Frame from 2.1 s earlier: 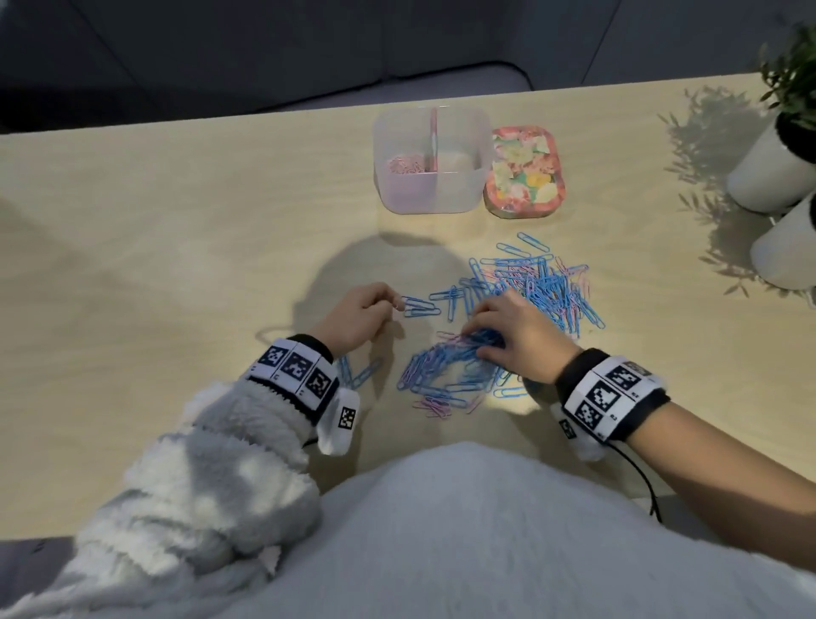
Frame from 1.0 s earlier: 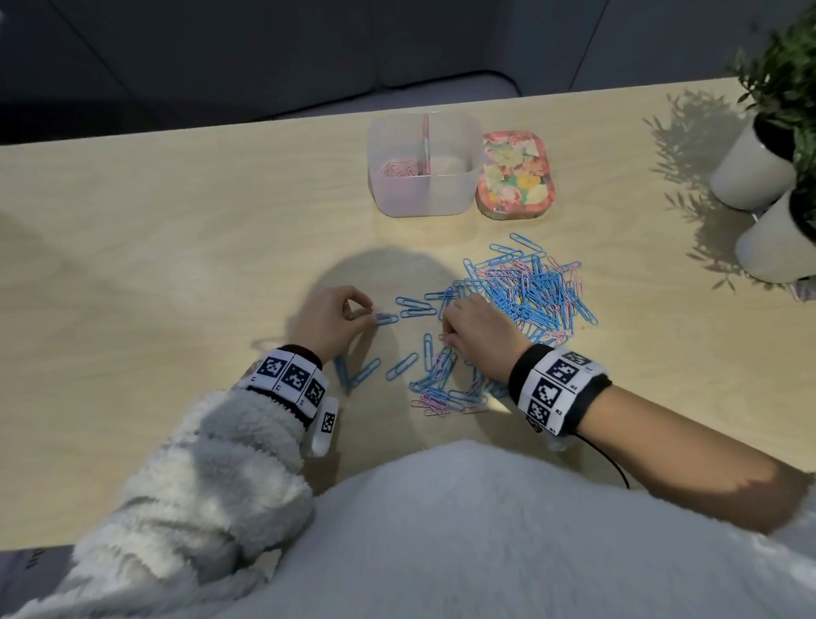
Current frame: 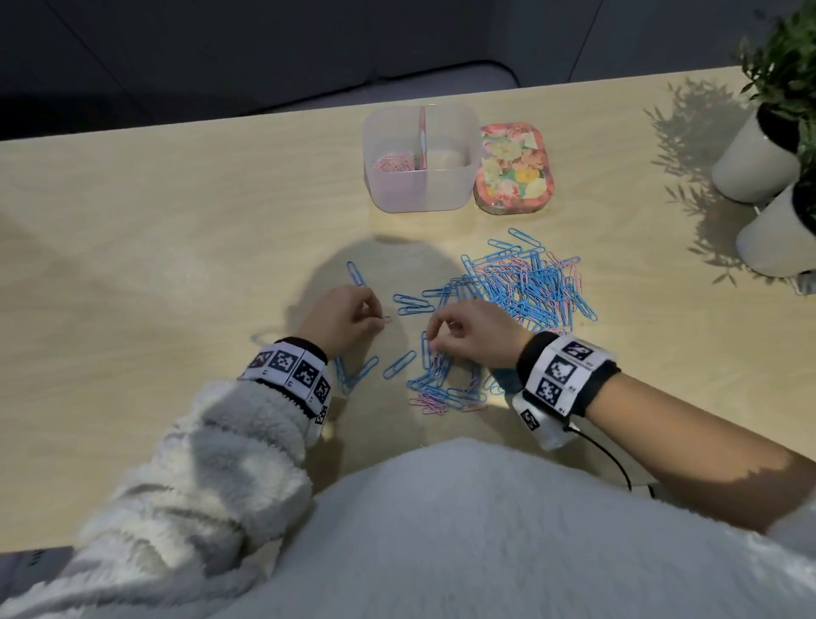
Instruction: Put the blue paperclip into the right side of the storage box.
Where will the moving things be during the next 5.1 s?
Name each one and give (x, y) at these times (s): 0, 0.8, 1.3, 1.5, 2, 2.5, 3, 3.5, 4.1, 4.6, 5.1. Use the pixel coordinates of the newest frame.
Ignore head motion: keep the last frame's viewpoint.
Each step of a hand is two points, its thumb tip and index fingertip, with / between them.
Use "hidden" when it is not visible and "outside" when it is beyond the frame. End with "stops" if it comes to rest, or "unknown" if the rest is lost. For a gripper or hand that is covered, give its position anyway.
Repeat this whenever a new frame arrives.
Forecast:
bunch of pink paperclips: hidden hidden (493, 286) (499, 297) (456, 307) (486, 329) (469, 343) (471, 373) (465, 259) (386, 132) hidden
bunch of pink paperclips: (430, 403) (430, 403) (430, 403) (430, 403) (430, 403) (430, 403) (434, 403) (433, 393) (417, 373) (319, 188) hidden
left hand: (382, 318)/(375, 314) (401, 315)/(408, 326) (415, 324)/(410, 325) (444, 355)/(431, 350) (457, 356)/(435, 347) (425, 365)/(421, 362) (438, 398)/(425, 376) (440, 404)/(435, 372) (423, 376)/(416, 372) (340, 197)/(341, 199) (411, 148)/(412, 135)
right hand: (431, 342)/(432, 342) (456, 318)/(454, 312) (473, 293)/(482, 298) (474, 306)/(480, 315) (450, 314)/(458, 315) (489, 326)/(482, 336) (460, 352)/(468, 343) (468, 379)/(463, 372) (458, 276)/(467, 276) (392, 150)/(385, 137) (500, 222)/(486, 221)

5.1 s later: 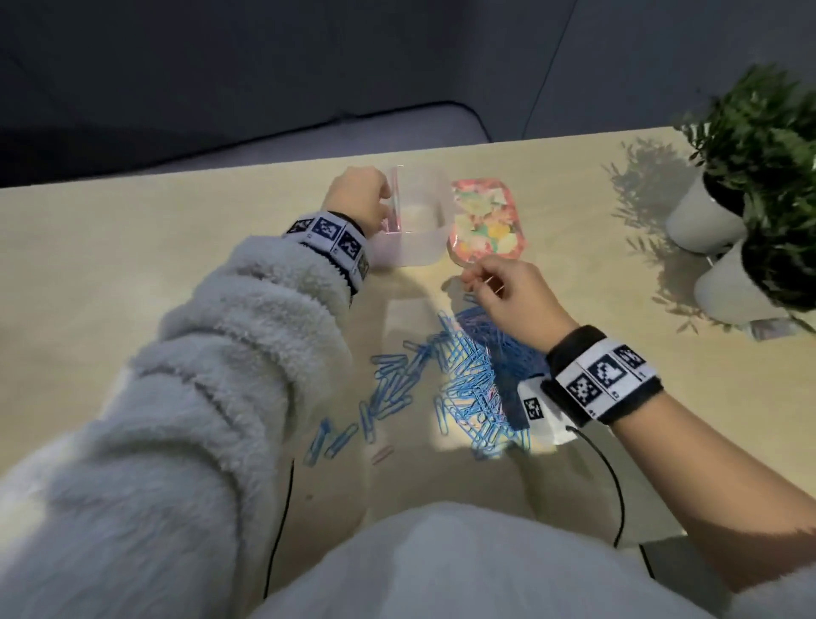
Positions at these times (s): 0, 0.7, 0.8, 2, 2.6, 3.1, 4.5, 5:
bunch of pink paperclips: hidden hidden hidden hidden hidden (523, 385) (455, 392) (495, 372)
left hand: (384, 209)/(385, 195) (390, 454)/(388, 447) (390, 449)/(390, 447) (429, 429)/(428, 422) (447, 385)/(453, 385) (441, 366)/(446, 376) (445, 404)/(439, 392) (431, 388)/(429, 388)
right hand: (476, 284)/(462, 283) (476, 405)/(478, 389) (474, 403)/(467, 395) (533, 414)/(535, 418) (474, 405)/(492, 410) (521, 386)/(524, 382) (462, 394)/(450, 395) (489, 380)/(496, 386)

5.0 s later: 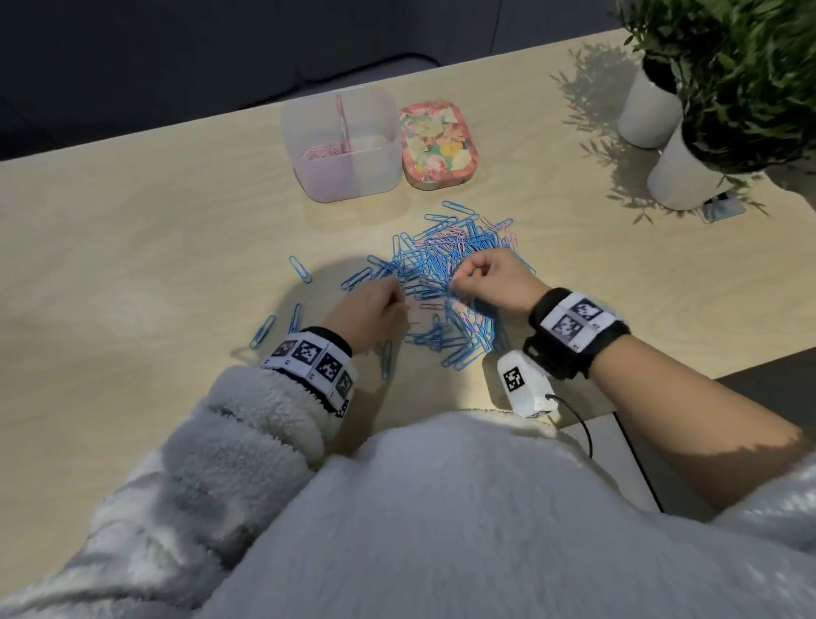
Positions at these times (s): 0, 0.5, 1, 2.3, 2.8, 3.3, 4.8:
bunch of pink paperclips: (456, 276) (470, 290) (482, 303) (494, 302) (526, 280) (481, 312) (465, 275)
left hand: (399, 301)/(399, 303) (432, 271)/(419, 300) (424, 305)/(425, 301) (456, 296)/(456, 290) (459, 302)/(466, 301) (436, 324)/(433, 322) (432, 304)/(430, 304)
right hand: (453, 285)/(458, 287) (467, 289)/(480, 303) (476, 311)/(484, 315) (486, 306)/(498, 312) (522, 270)/(531, 277) (474, 319)/(482, 322) (457, 284)/(469, 283)

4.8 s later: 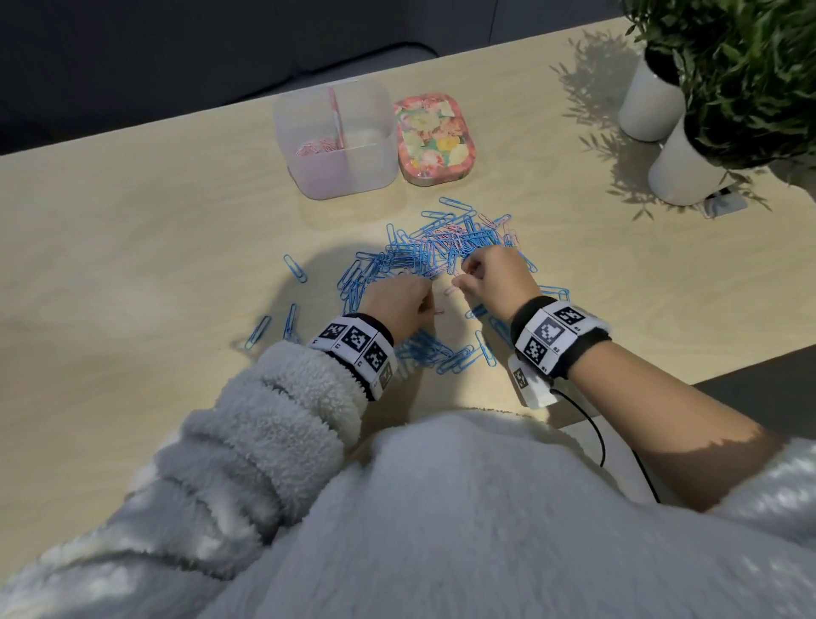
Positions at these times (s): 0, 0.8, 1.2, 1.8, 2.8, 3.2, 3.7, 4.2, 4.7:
bunch of pink paperclips: (463, 273) (429, 155) (303, 121) hidden hidden hidden hidden hidden hidden
bunch of pink paperclips: hidden hidden hidden hidden hidden hidden hidden (503, 251) (509, 294)
left hand: (429, 303)/(427, 304) (318, 135)/(317, 138) (283, 160)/(299, 158) (398, 295)/(405, 286) (393, 277)/(390, 283) (421, 227)/(407, 248) (361, 262)/(358, 264) (424, 266)/(429, 271) (463, 303)/(454, 299)
right hand: (454, 282)/(466, 281) (425, 160)/(430, 166) (306, 107)/(304, 113) (436, 243)/(423, 251) (454, 268)/(457, 262) (492, 268)/(482, 260) (456, 283)/(455, 287) (507, 263)/(500, 243) (504, 300)/(504, 297)

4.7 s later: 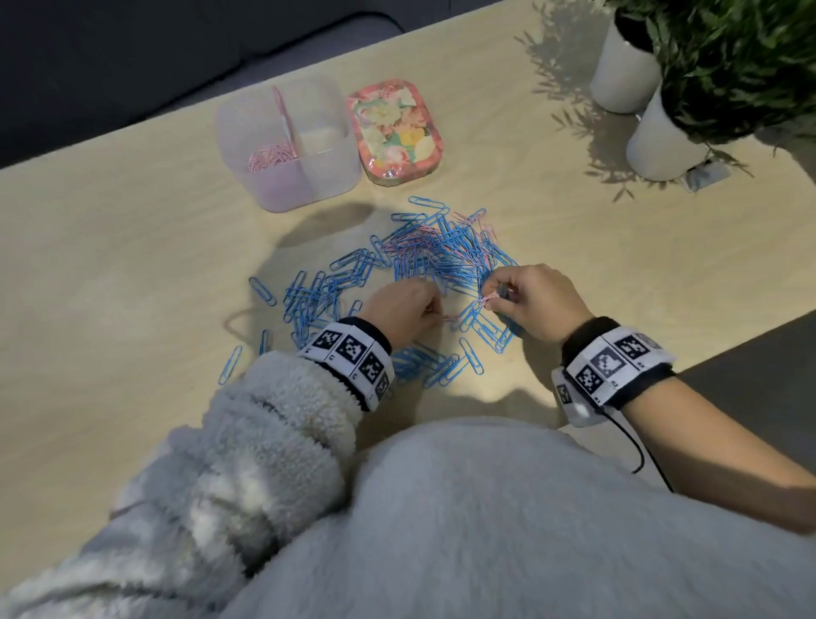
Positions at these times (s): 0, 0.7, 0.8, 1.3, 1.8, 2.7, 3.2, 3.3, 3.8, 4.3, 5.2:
bunch of pink paperclips: (491, 296) (505, 284) (497, 300) (471, 293) (479, 306) hidden hidden hidden (505, 265) (499, 276) (486, 260)
bunch of pink paperclips: (445, 318) (438, 271) (438, 285) hidden hidden hidden hidden hidden hidden hidden (418, 252)
left hand: (444, 311)/(435, 306) (431, 277)/(444, 273) (436, 280)/(447, 285) (459, 284)/(444, 280) (448, 299)/(451, 294) (396, 278)/(399, 262) (406, 260)/(398, 262) (416, 269)/(403, 270) (392, 264)/(385, 270) (408, 256)/(400, 259) (419, 245)/(419, 278)
right hand: (486, 303)/(486, 299) (501, 292)/(502, 301) (490, 308)/(498, 311) (464, 301)/(460, 292) (466, 310)/(481, 319) (428, 267)/(441, 273) (463, 252)/(477, 257) (478, 254)/(491, 259) (497, 270)/(507, 271) (498, 274)/(503, 278) (462, 261)/(459, 256)

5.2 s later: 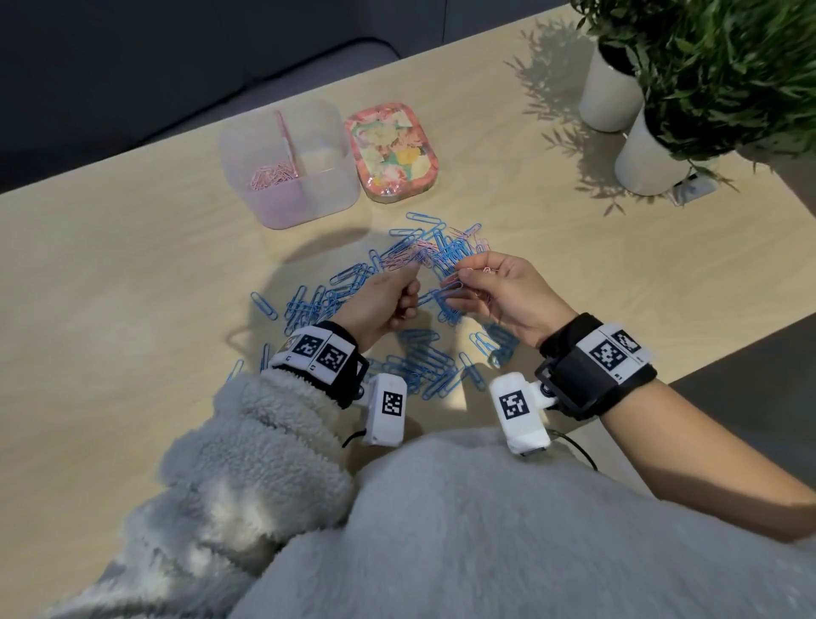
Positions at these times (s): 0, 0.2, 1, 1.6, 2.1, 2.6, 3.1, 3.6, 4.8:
bunch of pink paperclips: (482, 273) (484, 275) (258, 172) hidden hidden hidden hidden hidden hidden
bunch of pink paperclips: (416, 265) (433, 298) (261, 229) (278, 148) hidden hidden hidden hidden hidden
left hand: (417, 259)/(416, 291) (442, 286)/(439, 310) (250, 240)/(268, 230) (285, 165)/(288, 139) (454, 301)/(442, 295) (402, 311)/(402, 308) (412, 310)/(415, 306) (367, 293)/(377, 280) (358, 255)/(358, 255)
right hand: (459, 274)/(455, 270) (455, 277)/(452, 275) (239, 90)/(248, 114) (477, 225)/(462, 229) (449, 327)/(475, 321) (464, 324)/(473, 324) (448, 269)/(443, 288) (426, 274)/(409, 271) (426, 271)/(427, 280)

